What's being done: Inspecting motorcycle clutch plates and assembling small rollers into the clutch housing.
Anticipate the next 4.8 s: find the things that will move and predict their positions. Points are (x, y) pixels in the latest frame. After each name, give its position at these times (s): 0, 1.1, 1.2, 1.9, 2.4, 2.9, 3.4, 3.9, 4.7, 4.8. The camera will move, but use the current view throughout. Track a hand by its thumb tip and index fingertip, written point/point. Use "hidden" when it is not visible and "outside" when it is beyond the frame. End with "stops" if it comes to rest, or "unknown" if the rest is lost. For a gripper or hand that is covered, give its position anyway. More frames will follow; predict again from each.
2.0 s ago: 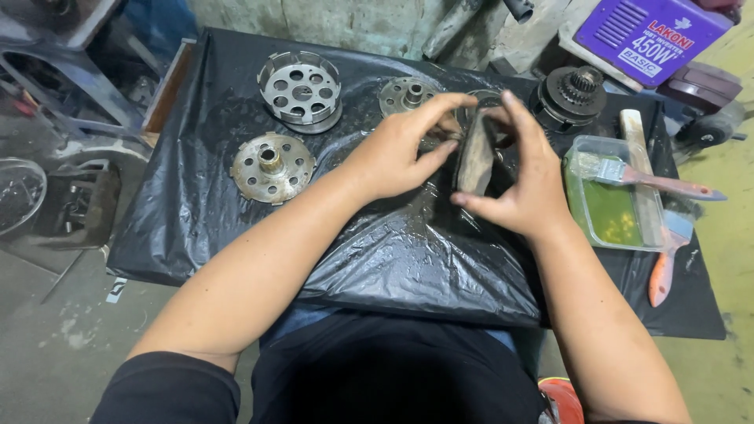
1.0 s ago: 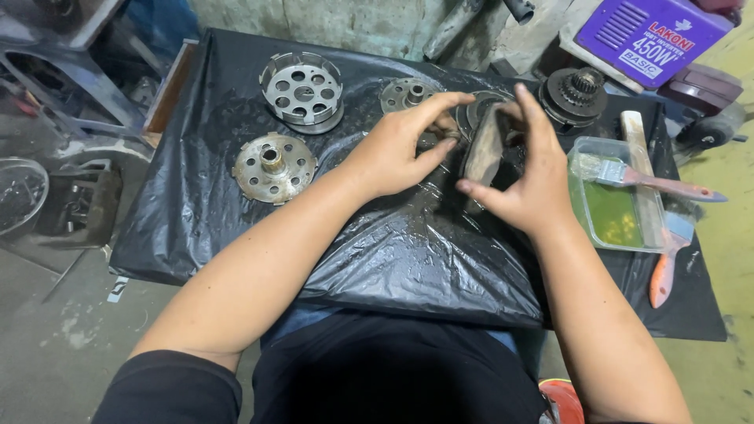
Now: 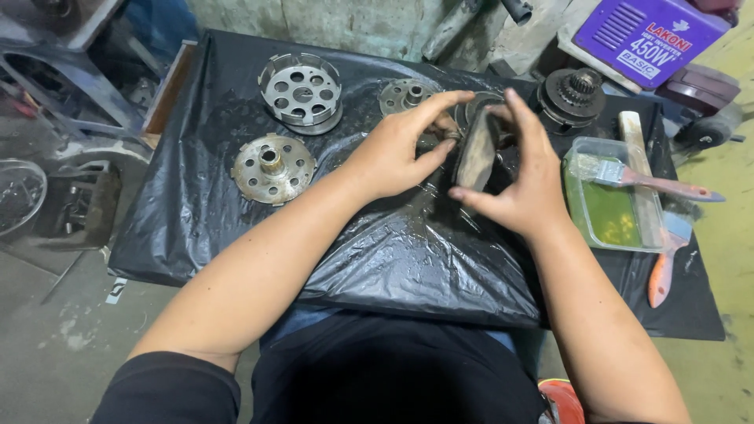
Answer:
wooden block wire brush: (475, 153) (493, 143) (493, 143) (495, 139) (534, 128) (565, 116) (564, 115) (574, 110) (558, 113) (546, 116)
small round metal nut: (451, 134) (415, 96) (411, 99) (399, 112) (398, 113) (398, 114) (398, 114) (398, 114) (398, 114) hidden
small round metal nut: hidden hidden hidden hidden (473, 135) (473, 135) (473, 135) (480, 135) (493, 136) (480, 130)
left hand: (442, 149)/(467, 94) (404, 101)/(419, 87) (395, 103)/(414, 89) (387, 119)/(402, 103) (424, 135)/(434, 122) (442, 168)/(452, 157) (457, 213)/(459, 198) (482, 148)/(498, 144) (490, 146)/(493, 135) (482, 135)/(486, 114)
right hand: (450, 193)/(511, 91) (463, 171)/(535, 82) (462, 169)/(539, 80) (462, 170)/(540, 77) (508, 139)/(540, 83) (618, 103)/(571, 86) (613, 102)/(573, 82) (623, 99)/(586, 75) (582, 118)/(560, 86) (554, 122)/(553, 88)

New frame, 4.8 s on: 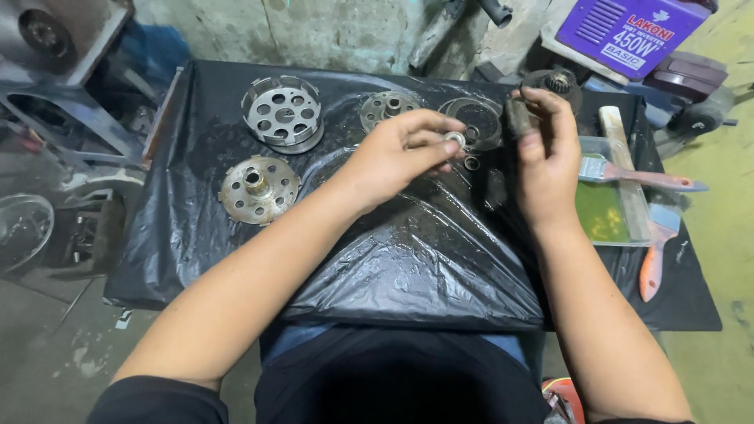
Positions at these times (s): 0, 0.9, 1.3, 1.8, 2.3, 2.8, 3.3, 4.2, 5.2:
wooden block wire brush: (518, 122) (440, 173) (444, 166) (460, 149) (449, 158) (464, 142) (460, 149) (458, 146) (442, 163)
small round metal nut: (455, 140) (425, 143) (424, 144) (424, 144) (423, 146) (421, 148) (414, 135) (423, 146) (426, 137)
left hand: (456, 145)/(461, 124) (422, 142)/(421, 113) (422, 144)/(421, 113) (421, 142)/(425, 121) (419, 145)/(419, 115) (422, 147)/(418, 128) (415, 140)/(421, 115) (419, 149)/(427, 129) (425, 137)/(421, 123)
right hand: (525, 128)/(524, 94) (414, 208)/(447, 123) (417, 207)/(457, 120) (427, 186)/(481, 100) (421, 196)/(460, 114) (430, 174)/(490, 94) (427, 181)/(472, 106) (427, 181)/(476, 100) (418, 203)/(451, 118)

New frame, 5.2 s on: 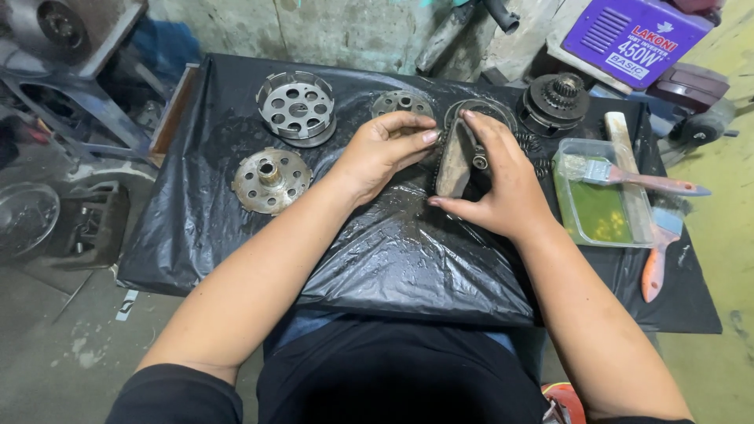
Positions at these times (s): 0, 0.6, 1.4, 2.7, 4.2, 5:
right hand: (428, 199)/(464, 116) (421, 210)/(458, 122) (424, 207)/(462, 121) (430, 188)/(480, 103) (435, 192)/(480, 102) (433, 193)/(475, 107)

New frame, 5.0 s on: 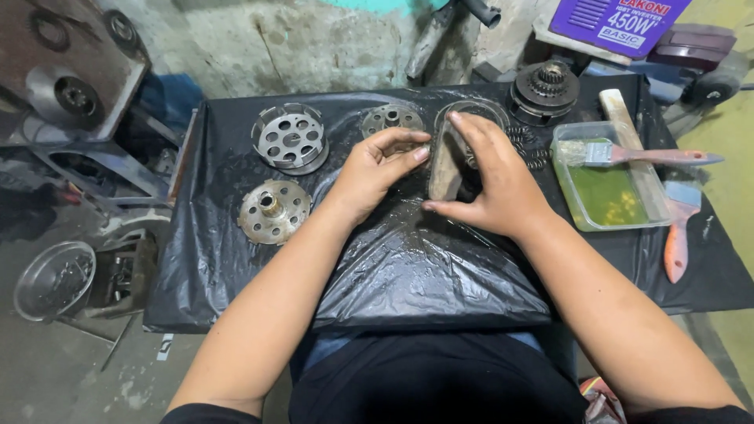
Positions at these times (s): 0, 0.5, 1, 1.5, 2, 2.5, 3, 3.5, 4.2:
wooden block wire brush: (444, 163) (443, 167) (445, 161) (439, 171) (436, 179) (439, 172) (440, 173) (442, 173) (460, 152)
right hand: (424, 204)/(451, 117) (423, 206)/(450, 119) (425, 203)/(456, 117) (419, 214)/(449, 121) (420, 221)/(444, 130) (417, 216)/(450, 121) (419, 215)/(452, 121) (418, 212)/(453, 122) (429, 193)/(487, 98)

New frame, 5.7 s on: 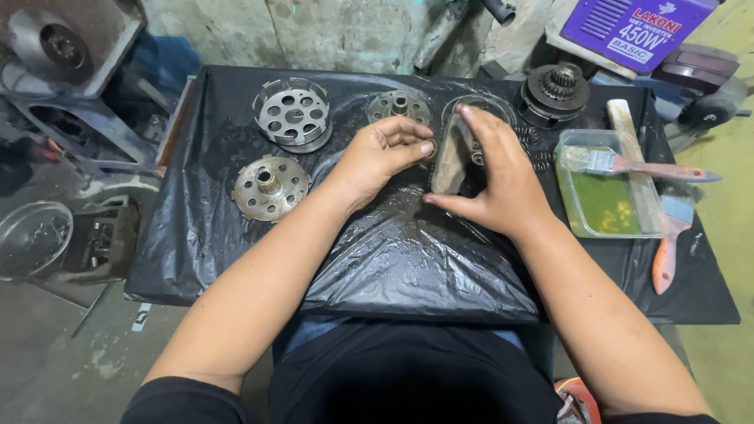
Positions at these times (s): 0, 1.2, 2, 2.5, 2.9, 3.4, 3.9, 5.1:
wooden block wire brush: (449, 155) (466, 142) (448, 162) (466, 143) (464, 144) (454, 157) stops
small round metal nut: (431, 147) (427, 136) (430, 140) (424, 132) (425, 138) (429, 141) (431, 141) (423, 135)
left hand: (431, 147)/(429, 130) (420, 141)/(426, 126) (423, 145)/(424, 137) (417, 139)/(424, 121) (424, 156)/(429, 130) (427, 157)/(433, 133) (430, 154)/(426, 129) (424, 149)/(430, 121)
right hand: (425, 199)/(462, 111) (439, 183)/(498, 87) (429, 207)/(459, 113) (437, 183)/(495, 89) (436, 186)/(491, 94) (435, 198)/(477, 100) (433, 195)/(460, 142) (431, 196)/(453, 137)

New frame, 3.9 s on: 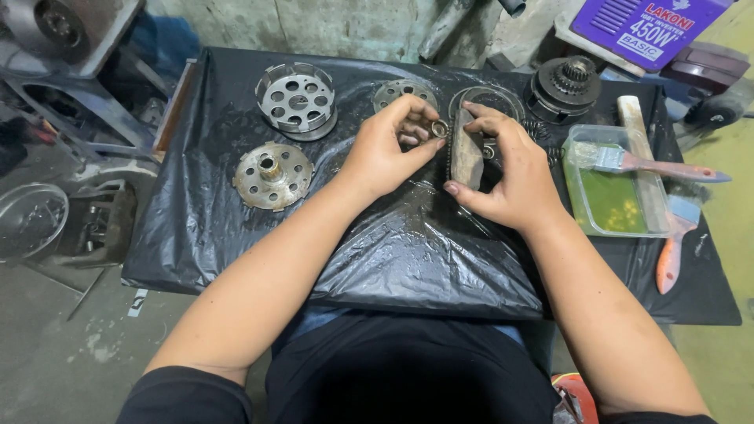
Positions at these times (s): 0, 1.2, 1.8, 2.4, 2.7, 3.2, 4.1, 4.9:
wooden block wire brush: (464, 151) (463, 153) (457, 152) (463, 140) (475, 130) (462, 144) (456, 155) (463, 145)
small round metal nut: (439, 130) (432, 124) (438, 126) (444, 133) (433, 120) (435, 115) (443, 121) (448, 131)
left hand: (439, 144)/(435, 117) (432, 138)/(440, 109) (425, 126)/(437, 107) (435, 138)/(439, 106) (422, 123)/(434, 106) (427, 116)/(432, 99) (439, 125)/(441, 108) (446, 138)/(446, 122)
right hand: (441, 186)/(471, 131) (439, 187)/(464, 126) (431, 192)/(461, 122) (433, 175)/(475, 101) (446, 166)/(495, 89) (434, 182)/(474, 102) (430, 196)/(465, 112) (429, 186)/(479, 103)

